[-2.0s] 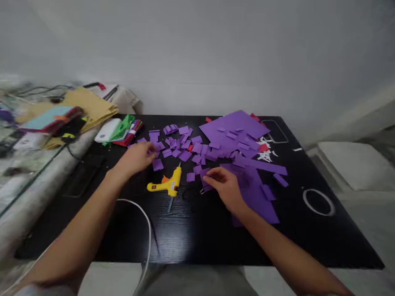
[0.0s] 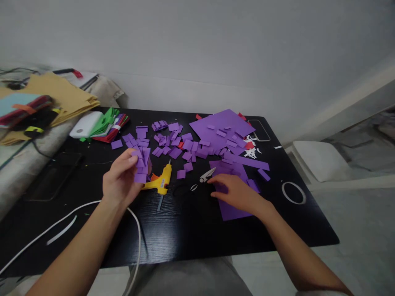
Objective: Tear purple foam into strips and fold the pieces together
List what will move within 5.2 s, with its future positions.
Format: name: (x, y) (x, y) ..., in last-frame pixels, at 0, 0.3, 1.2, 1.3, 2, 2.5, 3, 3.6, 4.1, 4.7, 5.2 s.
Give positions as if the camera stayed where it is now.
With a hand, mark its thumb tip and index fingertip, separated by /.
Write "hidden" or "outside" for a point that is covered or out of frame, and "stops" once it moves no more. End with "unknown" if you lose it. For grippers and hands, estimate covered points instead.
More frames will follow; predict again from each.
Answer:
folded purple foam strip assembly: (141, 164) (151, 179) (162, 205) (156, 218) (153, 221) (166, 196) (166, 196) (187, 197) (189, 190) stops
small ridged purple foam piece: (160, 126) (160, 126) (160, 126) (160, 126) (157, 115) (198, 164) stops
left hand: (142, 156)/(137, 162) (149, 172)/(148, 173) (161, 198)/(163, 193) (156, 210)/(160, 205) (152, 217)/(161, 208) (167, 187)/(167, 182) (167, 186)/(167, 183) (190, 194)/(184, 191) (191, 187)/(182, 184) (190, 187)/(183, 179) (189, 184)/(181, 182)
right hand: (212, 192)/(206, 184) (210, 193)/(203, 186) (206, 153)/(204, 147) (190, 142)/(186, 137) (158, 121)/(156, 111) (195, 168)/(197, 159) (174, 142)/(177, 134) (197, 167)/(193, 170) (193, 179)/(192, 181) (190, 189)/(189, 180) (191, 187)/(191, 181)

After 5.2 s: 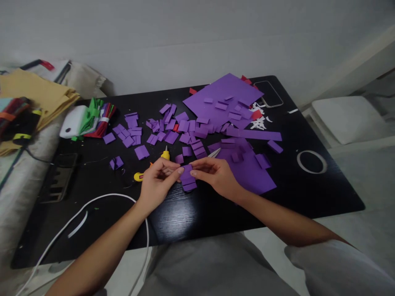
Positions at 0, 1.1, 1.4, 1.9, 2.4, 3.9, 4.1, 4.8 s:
left hand: (187, 171)/(178, 169) (181, 164)/(175, 167) (180, 164)/(175, 166) (183, 165)/(176, 167) (183, 170)/(177, 171) (190, 188)/(188, 172) stops
right hand: (189, 174)/(189, 166) (188, 200)/(185, 179) (187, 187)/(186, 179) (187, 179)/(199, 172) (188, 177)/(196, 169) (192, 179)/(192, 172) stops

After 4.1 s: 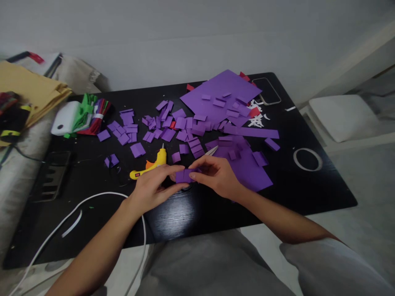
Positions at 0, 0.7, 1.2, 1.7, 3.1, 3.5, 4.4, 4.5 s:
yellow hot glue gun: (159, 161) (159, 161) (159, 161) (159, 165) (142, 161) (149, 159) (155, 160) (154, 159)
folded purple foam strip assembly: (185, 176) (186, 177) (188, 172) (191, 165) (187, 169) stops
left hand: (186, 186)/(186, 169) (186, 188)/(186, 171) (184, 183)/(183, 161) (151, 175)/(156, 163) (146, 167)/(147, 166) (173, 164)/(170, 167) stops
right hand: (188, 177)/(189, 170) (187, 177)/(189, 171) (189, 173)/(189, 164) (194, 165)/(194, 157) (190, 168)/(193, 166) (191, 167)/(190, 168) (191, 167)/(185, 169) (192, 167)/(185, 169)

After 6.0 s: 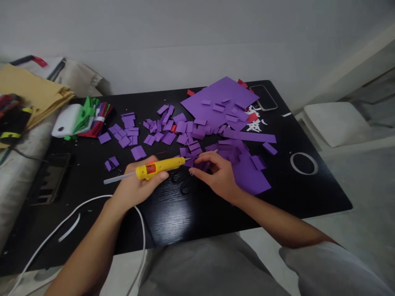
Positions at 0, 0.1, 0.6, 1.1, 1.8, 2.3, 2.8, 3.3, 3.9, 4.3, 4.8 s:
yellow hot glue gun: (160, 168) (160, 168) (161, 167) (161, 168) (159, 167) (157, 162) stops
folded purple foam strip assembly: (192, 162) (192, 162) (192, 162) (194, 157) (192, 160) (190, 162) (191, 163) (185, 175) stops
left hand: (168, 171)/(158, 177) (169, 171)/(158, 178) (169, 171)/(158, 178) (170, 172)/(161, 179) (169, 170)/(158, 179) (164, 168)/(160, 166) (154, 170)/(155, 153) (184, 187)/(184, 164) (183, 184)/(184, 166) (183, 183)/(185, 166) (184, 175)/(181, 172)
right hand: (190, 169)/(195, 164) (190, 169)/(195, 165) (189, 170)/(194, 165) (192, 166)/(197, 162) (191, 168)/(196, 164) (189, 171)/(195, 166) (193, 167)/(195, 165) (188, 179)/(188, 176) (188, 179)/(189, 166) (188, 178)/(189, 167) (188, 178)/(189, 170)

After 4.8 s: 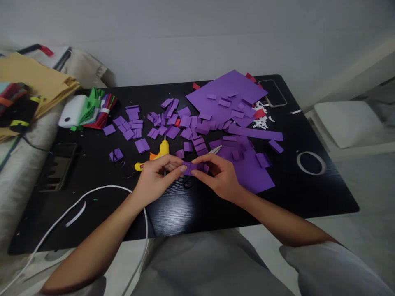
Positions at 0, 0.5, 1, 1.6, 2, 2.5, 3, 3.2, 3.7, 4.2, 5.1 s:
folded purple foam strip assembly: (191, 168) (191, 170) (191, 171) (194, 166) (193, 174) (192, 175) (191, 177) stops
left hand: (187, 169)/(184, 166) (189, 169)/(187, 168) (190, 170)/(187, 170) (193, 172)/(188, 168) (188, 168)/(186, 168) (188, 167)/(186, 169) (189, 170)/(187, 173) (189, 170)/(188, 173) (189, 170)/(186, 171) stops
right hand: (191, 172)/(192, 164) (190, 171)/(194, 166) (190, 170)/(194, 163) (193, 165)/(196, 157) (191, 168)/(193, 163) (191, 167)/(194, 165) (190, 168)/(193, 167) (190, 169)/(193, 167) (190, 169)/(193, 168) stops

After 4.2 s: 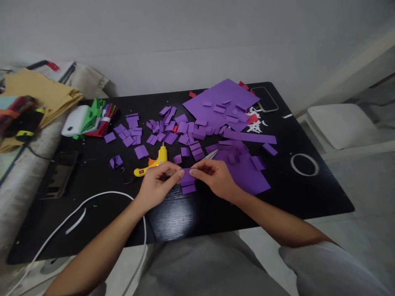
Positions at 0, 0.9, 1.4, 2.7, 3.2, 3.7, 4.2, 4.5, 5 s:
left hand: (183, 172)/(183, 174) (187, 174)/(183, 175) (186, 172)/(184, 174) (176, 166)/(176, 169) (174, 164)/(176, 167) (186, 169)/(182, 173) (186, 168)/(185, 175) (186, 169)/(183, 175) (184, 168)/(181, 176)

